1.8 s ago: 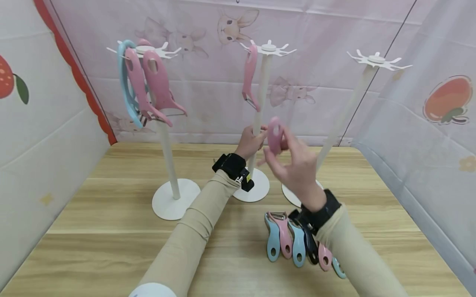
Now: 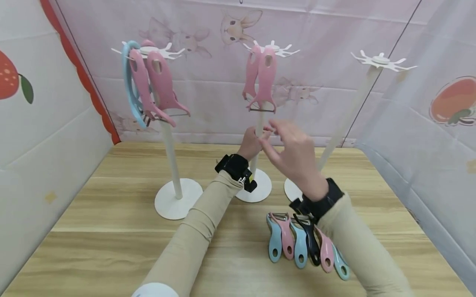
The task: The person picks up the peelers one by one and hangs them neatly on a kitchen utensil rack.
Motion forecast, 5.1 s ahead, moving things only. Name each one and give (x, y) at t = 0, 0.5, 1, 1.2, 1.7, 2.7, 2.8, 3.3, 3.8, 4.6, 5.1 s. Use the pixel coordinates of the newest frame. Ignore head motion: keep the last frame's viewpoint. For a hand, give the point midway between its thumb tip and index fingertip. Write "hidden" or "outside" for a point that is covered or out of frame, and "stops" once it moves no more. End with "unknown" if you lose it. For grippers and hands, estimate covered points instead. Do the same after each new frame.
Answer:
blue peeler: (274, 238) (274, 238) (274, 238) (275, 246) (267, 241) (264, 188) (275, 168) (296, 84) (279, 78) stops
right hand: (262, 130) (263, 191) (269, 227) (270, 231) (267, 229) (265, 189) (273, 171) (286, 93) (273, 86) (273, 126) (266, 189)

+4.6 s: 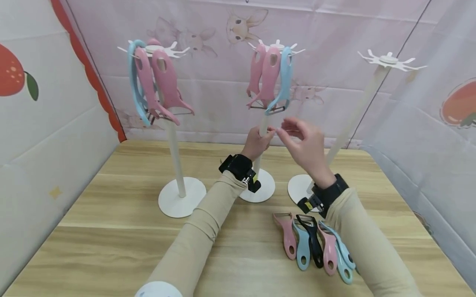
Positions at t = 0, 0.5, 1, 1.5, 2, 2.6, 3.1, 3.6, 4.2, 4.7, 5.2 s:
pink peeler: (288, 235) (288, 235) (289, 238) (278, 243) (273, 215) (308, 140) (310, 76) (293, 77) stops
right hand: (277, 126) (269, 189) (278, 224) (271, 234) (272, 210) (305, 135) (307, 73) (293, 74) (291, 92) (291, 143) (286, 217)

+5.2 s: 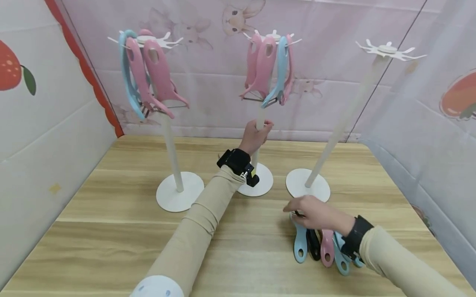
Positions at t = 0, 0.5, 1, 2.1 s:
blue peeler: (300, 239) (297, 242) (284, 237) (310, 113)
right hand: (284, 211) (292, 233) (281, 234) (306, 112)

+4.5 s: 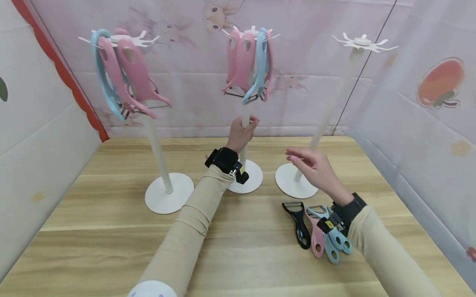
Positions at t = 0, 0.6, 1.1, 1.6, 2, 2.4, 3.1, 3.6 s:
black peeler: (299, 224) (299, 224) (299, 224) (299, 224) (301, 231) (301, 231) (297, 206) (313, 126)
left hand: (255, 122) (254, 122) (244, 134) (273, 188) (290, 217) (296, 225) (290, 206) (308, 131)
right hand: (285, 153) (294, 177) (310, 162) (309, 125) (303, 126) stops

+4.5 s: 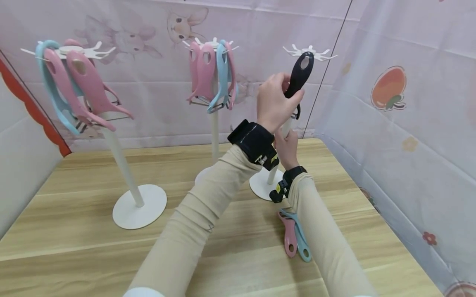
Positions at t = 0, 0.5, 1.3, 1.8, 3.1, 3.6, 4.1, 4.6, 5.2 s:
pink peeler: (289, 234) (289, 234) (290, 237) (290, 243) (269, 202) (271, 140) (279, 90) (285, 74) (287, 77)
left hand: (294, 86) (281, 123) (284, 230) (287, 240) (264, 203) (268, 141) (275, 89) (281, 72) (283, 89)

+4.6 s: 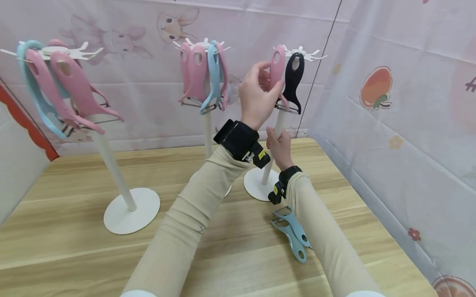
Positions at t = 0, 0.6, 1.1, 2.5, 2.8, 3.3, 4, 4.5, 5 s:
blue peeler: (295, 226) (295, 226) (295, 226) (298, 238) (295, 241) (290, 235) (266, 180) (267, 117) (272, 71)
pale teal peeler: (293, 239) (293, 239) (293, 239) (293, 239) (289, 251) (286, 254) (284, 250) stops
left hand: (272, 73) (275, 89) (274, 181) (291, 231) (289, 232) (281, 229) (269, 177) (267, 110) (270, 68)

